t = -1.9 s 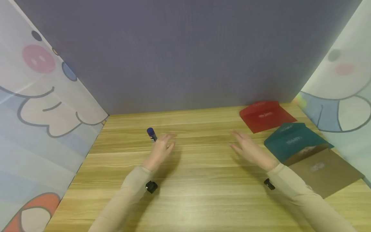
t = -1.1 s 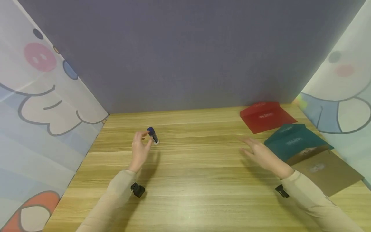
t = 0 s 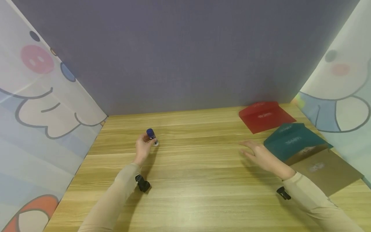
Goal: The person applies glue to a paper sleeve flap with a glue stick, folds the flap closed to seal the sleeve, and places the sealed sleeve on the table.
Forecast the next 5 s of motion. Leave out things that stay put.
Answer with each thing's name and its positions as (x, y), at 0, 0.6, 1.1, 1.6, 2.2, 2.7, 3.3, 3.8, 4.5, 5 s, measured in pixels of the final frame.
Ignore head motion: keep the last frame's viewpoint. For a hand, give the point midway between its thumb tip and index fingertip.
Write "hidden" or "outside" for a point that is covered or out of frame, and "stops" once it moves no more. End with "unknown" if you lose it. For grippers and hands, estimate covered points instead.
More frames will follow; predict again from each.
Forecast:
blue and white glue stick: (154, 139) (156, 139) (169, 141) (185, 147) (194, 150) (195, 152) (197, 156) (198, 160) stops
blue glue stick cap: (150, 132) (158, 131) (179, 135) (195, 144) (203, 148) (206, 151) (207, 156) (209, 160) (211, 161) (213, 162)
left hand: (151, 139) (155, 138) (172, 141) (188, 149) (197, 152) (198, 155) (200, 160) (201, 164) (203, 167) (200, 167)
right hand: (242, 149) (240, 149) (233, 146) (216, 144) (206, 148) (204, 153) (207, 158) (208, 163) (210, 165) (215, 164)

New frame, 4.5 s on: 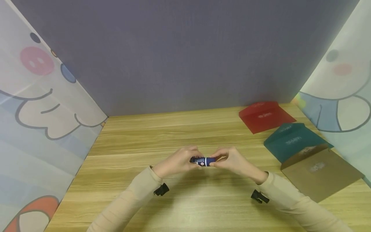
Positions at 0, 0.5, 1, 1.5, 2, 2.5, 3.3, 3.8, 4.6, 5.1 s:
blue and white glue stick: (198, 161) (198, 162) (187, 153) (184, 153) (183, 153) (186, 154) (188, 153) (188, 148) (189, 143) (191, 144)
blue glue stick cap: (211, 161) (213, 162) (238, 148) (252, 137) (254, 136) (252, 139) stops
left hand: (203, 167) (200, 167) (190, 159) (187, 157) (186, 156) (188, 156) (189, 151) (187, 147) (186, 143) (188, 144)
right hand: (210, 165) (215, 164) (239, 150) (253, 139) (255, 139) (253, 142) (251, 144) (241, 144) (210, 154) (203, 155)

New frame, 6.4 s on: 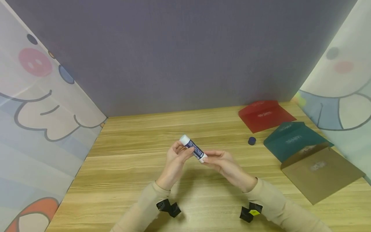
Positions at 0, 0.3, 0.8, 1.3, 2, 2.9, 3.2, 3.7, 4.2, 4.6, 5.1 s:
blue and white glue stick: (194, 148) (193, 149) (192, 146) (191, 146) (191, 147) (191, 149) (191, 149) (191, 150) (191, 150) (191, 150) (185, 150)
left hand: (190, 148) (191, 149) (189, 147) (188, 146) (188, 147) (188, 148) (189, 148) (188, 148) (188, 149) (188, 150) (183, 151)
right hand: (203, 160) (203, 161) (200, 157) (200, 157) (201, 158) (200, 159) (200, 159) (201, 159) (200, 159) (200, 161) (213, 161)

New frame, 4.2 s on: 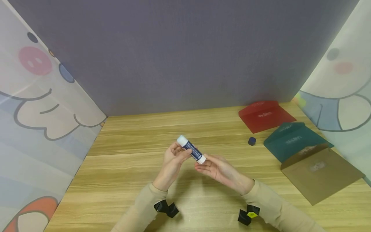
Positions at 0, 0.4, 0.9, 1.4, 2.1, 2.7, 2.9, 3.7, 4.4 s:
blue and white glue stick: (191, 150) (191, 150) (186, 150) (181, 152) (173, 155) (169, 155) stops
gold paper envelope: (321, 171) (321, 171) (321, 171) (321, 171) (321, 171) (321, 173) (320, 172) (308, 173) (269, 161)
left hand: (189, 149) (188, 150) (184, 151) (180, 152) (172, 155) (168, 155) stops
right hand: (201, 158) (201, 161) (213, 161) (248, 146) (303, 134) (326, 146) (324, 150) (322, 154) (286, 141)

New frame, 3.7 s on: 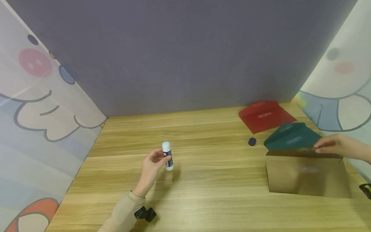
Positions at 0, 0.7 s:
gold paper envelope: (307, 173) (267, 161)
right hand: (323, 154) (286, 141)

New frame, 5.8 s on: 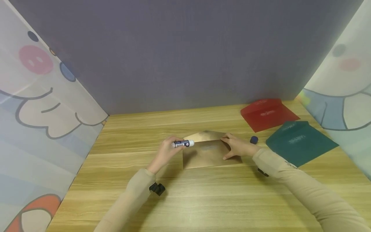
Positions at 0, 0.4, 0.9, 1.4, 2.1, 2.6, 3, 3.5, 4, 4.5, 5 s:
blue and white glue stick: (183, 144) (192, 139) (200, 139) (201, 141) (205, 141) (211, 140) (215, 140) (213, 141) (199, 143) (203, 142) (213, 141)
left hand: (183, 146) (193, 141) (202, 141) (204, 144) (207, 144) (215, 142) (219, 141) (215, 144) (201, 146) (205, 145) (217, 143)

